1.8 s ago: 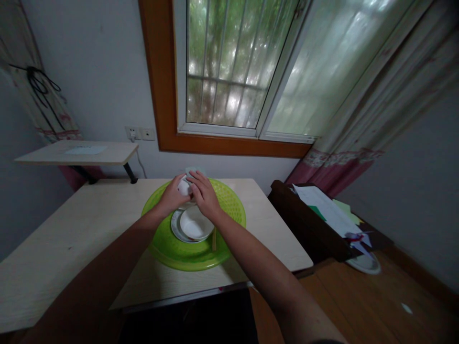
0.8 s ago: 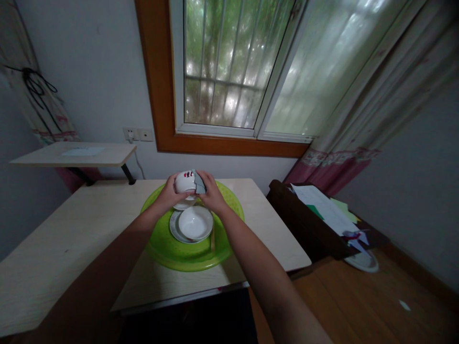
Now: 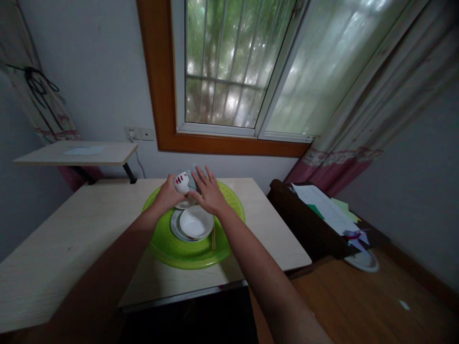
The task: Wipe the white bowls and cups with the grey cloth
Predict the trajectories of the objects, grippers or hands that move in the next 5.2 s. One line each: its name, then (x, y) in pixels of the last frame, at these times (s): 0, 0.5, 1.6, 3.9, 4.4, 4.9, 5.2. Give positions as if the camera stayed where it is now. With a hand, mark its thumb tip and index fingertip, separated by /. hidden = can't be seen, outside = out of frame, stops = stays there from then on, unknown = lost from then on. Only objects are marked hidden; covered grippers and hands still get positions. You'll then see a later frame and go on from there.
grey cloth: (194, 180) (199, 188) (199, 185) (197, 181) (203, 181) (199, 182) (191, 178)
right hand: (190, 193)/(191, 173) (202, 180)/(201, 170) (201, 180)/(202, 169) (196, 190)/(196, 172) (204, 180)/(205, 168) (198, 183)/(199, 169) (184, 192)/(181, 177)

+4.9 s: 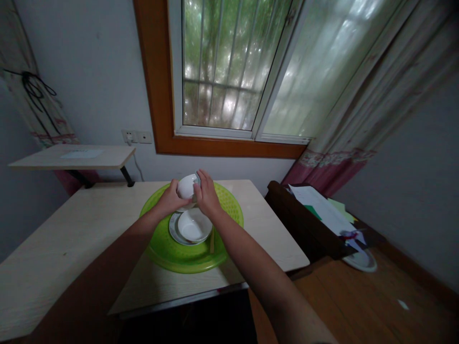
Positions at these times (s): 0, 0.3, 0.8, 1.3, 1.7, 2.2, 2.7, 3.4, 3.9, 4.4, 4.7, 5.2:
grey cloth: (196, 184) (188, 181) (200, 194) (195, 187) (187, 183) (200, 187) (202, 187) (199, 189) (194, 188) (195, 187) (198, 191) (192, 183)
left hand: (192, 200)/(181, 189) (188, 198)/(181, 190) (188, 193)/(175, 183) (191, 196)/(178, 187) (190, 197)/(179, 187) (187, 190)/(175, 182) (189, 195)/(182, 181) (191, 198)/(180, 187) (192, 201)/(183, 189) (190, 196)/(179, 186) (189, 193)/(177, 184) (191, 200)/(181, 189)
right hand: (196, 186)/(196, 171) (182, 195)/(178, 180) (204, 180)/(200, 172) (195, 186)/(197, 170) (188, 191)/(183, 177) (198, 183)/(202, 171) (197, 187)/(199, 173) (205, 181)/(199, 173) (196, 186)/(193, 174) (198, 182)/(198, 171) (204, 181)/(202, 174) (191, 189)/(190, 174)

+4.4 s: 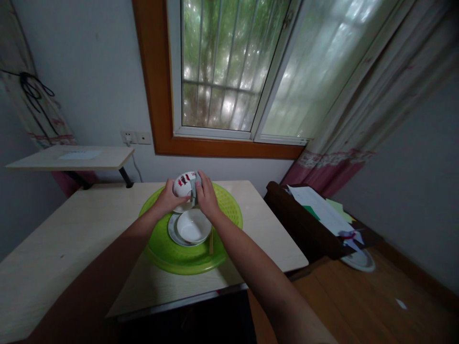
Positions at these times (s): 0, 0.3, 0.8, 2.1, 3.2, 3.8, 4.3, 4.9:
grey cloth: (194, 188) (196, 192) (191, 184) (198, 188) (199, 193) (185, 186) (201, 194) (186, 187)
right hand: (197, 183)/(197, 172) (203, 182)/(201, 175) (190, 190)/(189, 175) (194, 185)/(198, 174) (203, 181)/(199, 175) (186, 192)/(181, 179) (206, 179)/(196, 176) (188, 191)/(182, 180)

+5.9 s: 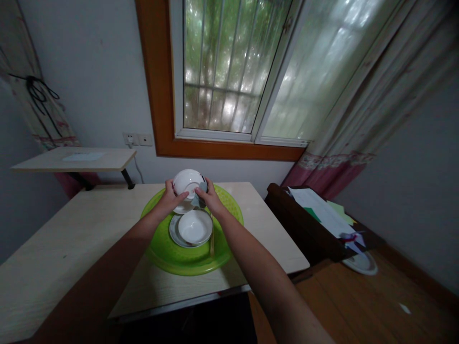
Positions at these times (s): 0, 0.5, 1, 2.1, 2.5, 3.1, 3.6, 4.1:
white bowl with red pattern: (188, 183) (189, 189) (189, 188) (183, 192) (188, 188) (184, 190) (187, 186) (183, 190)
grey cloth: (198, 193) (202, 189) (199, 193) (188, 185) (200, 192) (189, 186) (199, 191) (187, 186)
left hand: (188, 193)/(176, 182) (188, 198)/(182, 184) (190, 199)/(179, 189) (189, 202)/(185, 190) stops

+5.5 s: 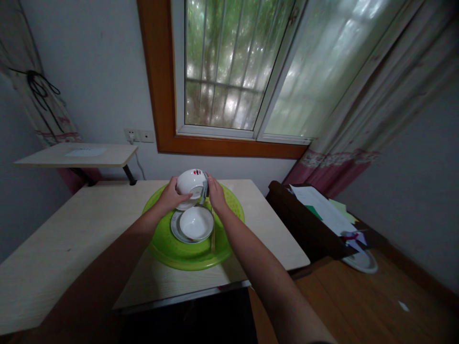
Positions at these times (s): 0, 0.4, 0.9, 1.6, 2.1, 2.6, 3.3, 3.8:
white bowl with red pattern: (191, 183) (186, 189) (188, 178) (189, 181) (181, 180) stops
grey cloth: (204, 191) (190, 181) (200, 189) (201, 195) (195, 181) (189, 186) (187, 188) (187, 190)
left hand: (192, 195)/(183, 184) (192, 200)/(186, 189) (188, 189)/(179, 181) (184, 181)/(185, 177) (176, 174)/(179, 175) (175, 175)/(177, 175) (178, 178)/(178, 179) (178, 177)/(178, 179)
right hand: (210, 177)/(204, 172) (192, 189)/(186, 177) (202, 180)/(202, 171) (205, 179)/(200, 174) (196, 185)/(195, 172) (190, 192)/(186, 178) (194, 188)/(195, 175) (194, 190)/(194, 176)

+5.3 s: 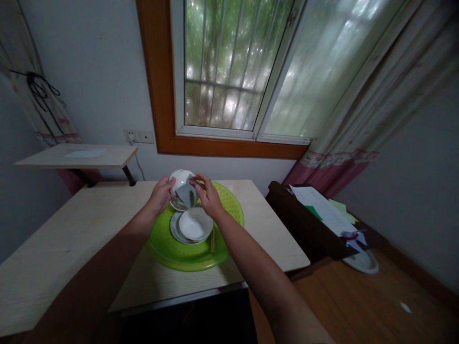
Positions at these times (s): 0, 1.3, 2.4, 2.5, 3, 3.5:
white bowl with red pattern: (181, 183) (182, 183) (184, 182) (188, 184) (192, 189) (193, 189)
grey cloth: (187, 193) (192, 190) (204, 192) (207, 186) (207, 190) (206, 197)
left hand: (178, 178)/(177, 180) (176, 176)/(177, 177) (176, 177)/(176, 178) (180, 181)/(181, 180) (187, 190)/(190, 186) (185, 190)/(188, 186)
right hand: (197, 187)/(196, 176) (199, 186)/(198, 177) (208, 181)/(209, 177) (210, 179)/(214, 175) (208, 177)/(209, 177) (210, 178)/(203, 177)

